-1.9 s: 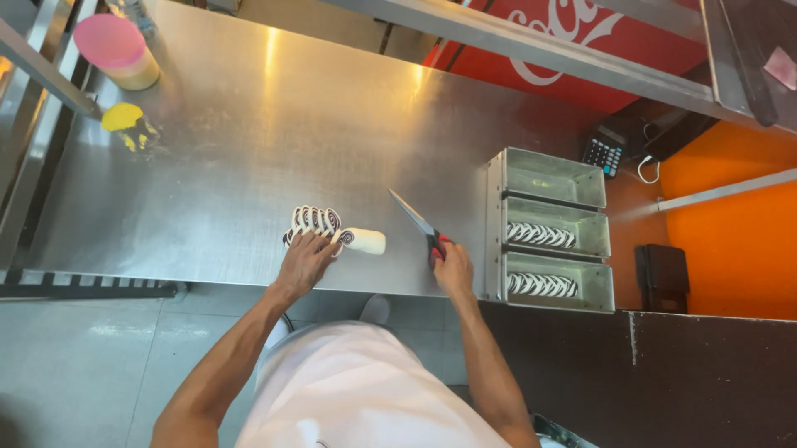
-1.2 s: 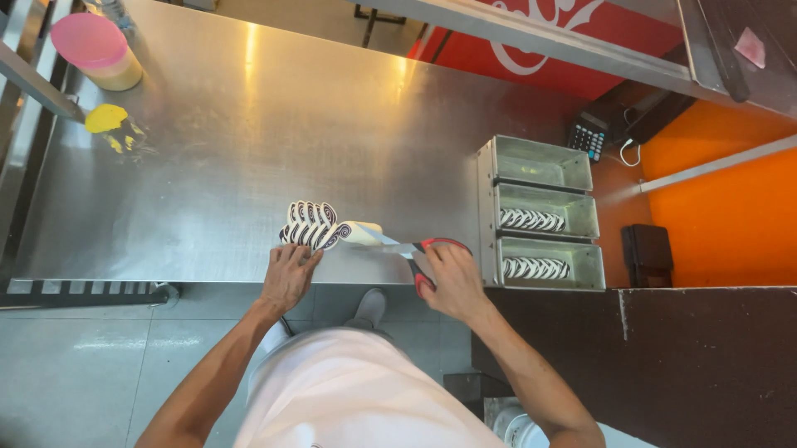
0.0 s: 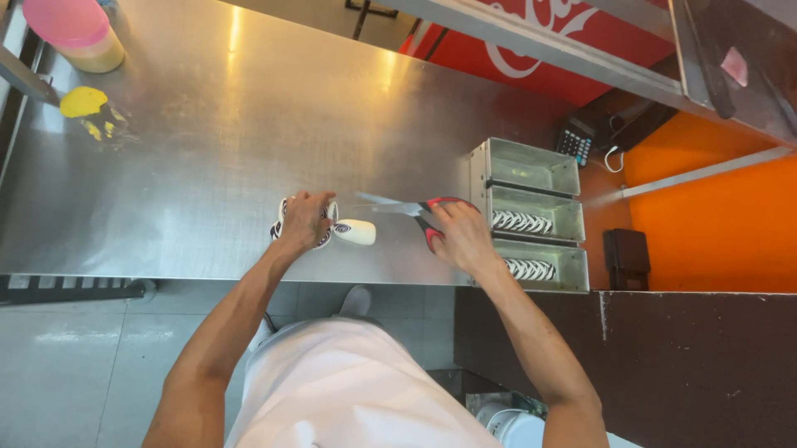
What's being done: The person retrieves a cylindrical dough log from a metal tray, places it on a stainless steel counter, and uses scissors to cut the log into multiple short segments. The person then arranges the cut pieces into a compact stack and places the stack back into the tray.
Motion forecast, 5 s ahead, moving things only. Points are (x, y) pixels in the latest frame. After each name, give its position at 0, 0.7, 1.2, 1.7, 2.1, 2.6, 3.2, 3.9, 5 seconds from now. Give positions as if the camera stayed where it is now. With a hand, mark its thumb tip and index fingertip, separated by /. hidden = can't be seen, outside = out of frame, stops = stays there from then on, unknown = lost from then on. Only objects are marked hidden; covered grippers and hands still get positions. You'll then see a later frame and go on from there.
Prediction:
red-handled scissors: (412, 209) (397, 240) (391, 226) (416, 235) (399, 239) (399, 212) (403, 242) (401, 233) (412, 243)
left hand: (327, 222)/(333, 197) (326, 225)/(335, 202) (334, 238)/(349, 210) (331, 246)/(336, 236) (321, 251)/(322, 250) (344, 227)/(348, 210) (342, 226)/(356, 204) (348, 237)/(364, 207) (342, 247)/(341, 245)
right hand: (432, 234)/(430, 207) (414, 271)/(416, 237) (408, 244)/(404, 222) (438, 263)/(440, 231) (421, 270)/(422, 236) (431, 231)/(424, 213) (423, 274)/(426, 241) (419, 262)/(420, 230) (434, 275)/(438, 243)

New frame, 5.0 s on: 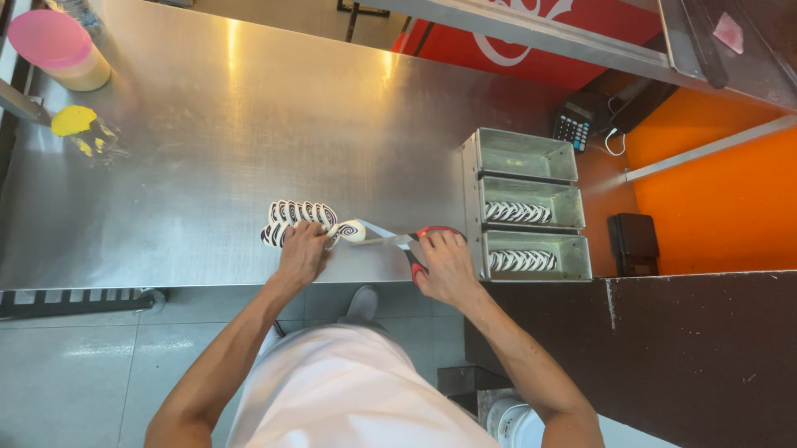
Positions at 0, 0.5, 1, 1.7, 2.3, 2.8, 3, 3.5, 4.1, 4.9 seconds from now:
red-handled scissors: (402, 240) (396, 221) (427, 233) (405, 240) (414, 206) stops
white dough log with dark swirls: (313, 225) (310, 226) (317, 223) (314, 225) (315, 222) (311, 227) (309, 226) (288, 223) (283, 226) (291, 231)
left hand: (330, 248)/(328, 245) (344, 233)/(350, 216) (333, 217)/(338, 206) (355, 236)/(366, 221) (344, 246)/(349, 243) (338, 258)/(344, 252) (343, 263)/(342, 249) (268, 302)/(273, 285) (283, 259)/(286, 244) (295, 286)/(303, 258)
right hand: (420, 271)/(422, 238) (420, 235)/(412, 218) (448, 262)/(453, 232) (421, 265)/(422, 234) (423, 235)/(424, 220) (359, 214)/(350, 212) (348, 207)/(343, 202) (292, 236)/(276, 212) (301, 258)/(290, 247) (307, 277)/(304, 258)

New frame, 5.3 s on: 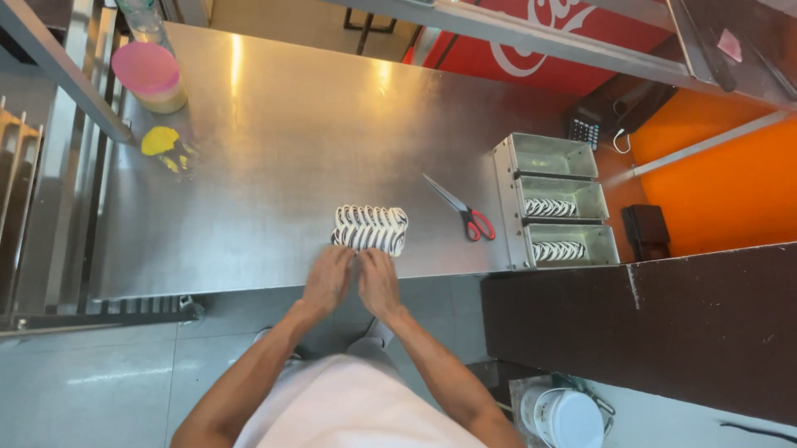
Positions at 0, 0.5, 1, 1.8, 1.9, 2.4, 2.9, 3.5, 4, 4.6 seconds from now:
white dough log with dark swirls: (370, 231) (362, 229) (370, 228) (368, 230) (365, 235) (361, 224) (356, 225) (352, 228) (365, 235) (367, 236)
left hand: (350, 271)/(357, 254) (322, 294)/(335, 260) (370, 295)/(378, 260) (349, 287)/(355, 260) (341, 295)/(350, 262) (393, 273)/(391, 246) (392, 296)/(397, 265) (384, 297)/(393, 265) (372, 275)/(379, 255) (352, 291)/(355, 263)
right hand: (365, 269)/(360, 254) (343, 280)/(340, 259) (386, 278)/(382, 258) (358, 273)/(356, 258) (356, 281)/(353, 262) (362, 174)/(360, 156) (332, 170)/(336, 150) (292, 171)/(297, 150) (394, 257)/(387, 248) (365, 278)/(361, 264)

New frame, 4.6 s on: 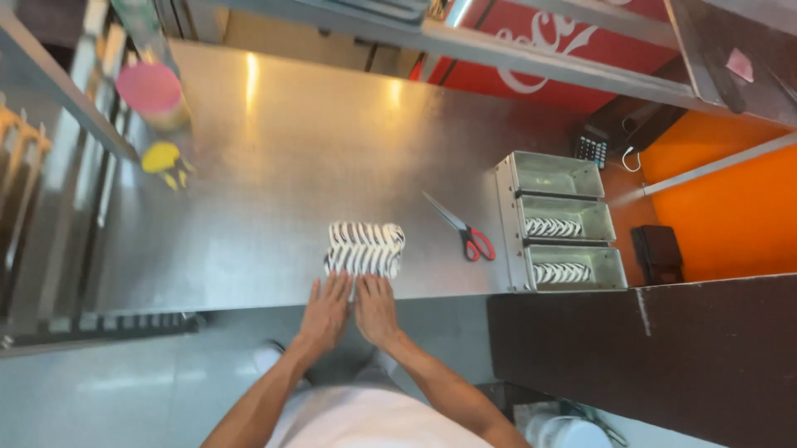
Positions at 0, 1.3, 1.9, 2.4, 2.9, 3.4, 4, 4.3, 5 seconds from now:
white dough log with dark swirls: (364, 250) (368, 245) (367, 252) (361, 258) (370, 250) (371, 246) (362, 255) (370, 249) (377, 213)
left hand: (345, 305)/(350, 276) (382, 245)/(380, 227) (356, 244)/(356, 220) (365, 251)/(357, 216) (375, 245)/(369, 226) (370, 242)/(362, 226) (370, 257)/(368, 222) (370, 268)/(367, 220) (375, 227)/(375, 176)
right hand: (359, 293)/(356, 278) (382, 233)/(385, 226) (352, 235)/(356, 221) (373, 229)/(382, 214) (373, 231)/(382, 224) (370, 225)/(379, 221) (370, 231)/(378, 225) (372, 268)/(379, 222) (380, 223)/(381, 182)

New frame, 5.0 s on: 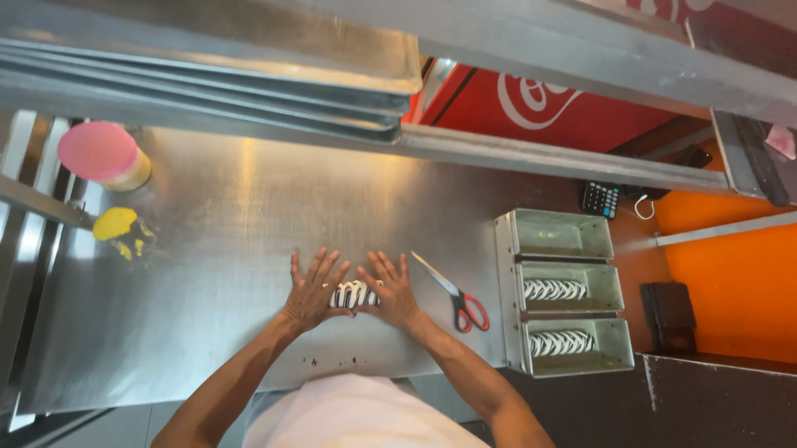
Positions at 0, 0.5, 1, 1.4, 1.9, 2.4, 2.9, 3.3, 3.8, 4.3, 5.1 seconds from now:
white dough log with dark swirls: (354, 294) (353, 272) (338, 273) (338, 273) (354, 269) (348, 284) (344, 310) (342, 359) (349, 364) (355, 351) (368, 282)
left hand: (351, 311)/(349, 260) (343, 292)/(339, 252) (285, 386)/(300, 371) (286, 363)/(287, 363) (348, 275)/(346, 269) (355, 310)/(356, 281) (327, 327)/(332, 299) (298, 380)/(288, 345) (309, 382)/(297, 348) (328, 367)/(331, 335) (366, 275)/(359, 248)
right hand: (356, 306)/(356, 265) (361, 296)/(370, 256) (353, 382)/(346, 372) (342, 375)/(341, 373) (394, 276)/(396, 274) (371, 299)/(368, 277) (359, 325)/(353, 295) (389, 381)/(395, 345) (390, 392)/(400, 366) (395, 366)/(382, 341) (371, 266)/(382, 241)

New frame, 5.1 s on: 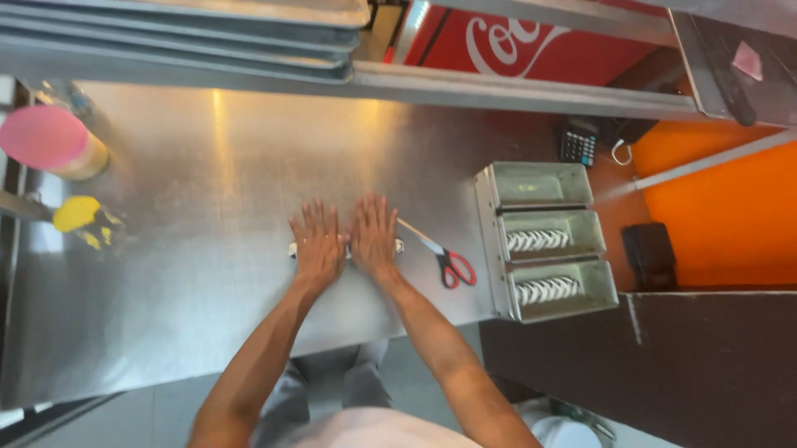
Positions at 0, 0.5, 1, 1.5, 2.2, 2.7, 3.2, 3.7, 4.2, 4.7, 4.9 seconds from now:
red-handled scissors: (437, 249) (434, 249) (457, 236) stops
white dough log with dark swirls: (346, 248) (343, 302) (361, 304) (369, 307) (376, 296) (374, 295) (375, 297) (369, 267) (371, 265) (375, 296) (371, 294)
left hand: (343, 241)/(333, 214) (297, 320)/(283, 294) (370, 339)/(355, 290) (350, 327)/(348, 297) (331, 316)/(326, 291) (340, 317)/(332, 287) (349, 323)/(342, 282) (361, 238)/(356, 222) (370, 240)/(360, 227) (342, 320)/(333, 284) (335, 314)/(324, 278)
right hand: (347, 232)/(357, 205) (435, 280)/(436, 265) (387, 327)/(377, 296) (401, 308)/(387, 293) (426, 304)/(434, 275) (406, 314)/(416, 278) (400, 312)/(406, 273) (384, 268)/(384, 235) (389, 228)/(383, 215) (417, 307)/(425, 276) (412, 316)/(417, 279)

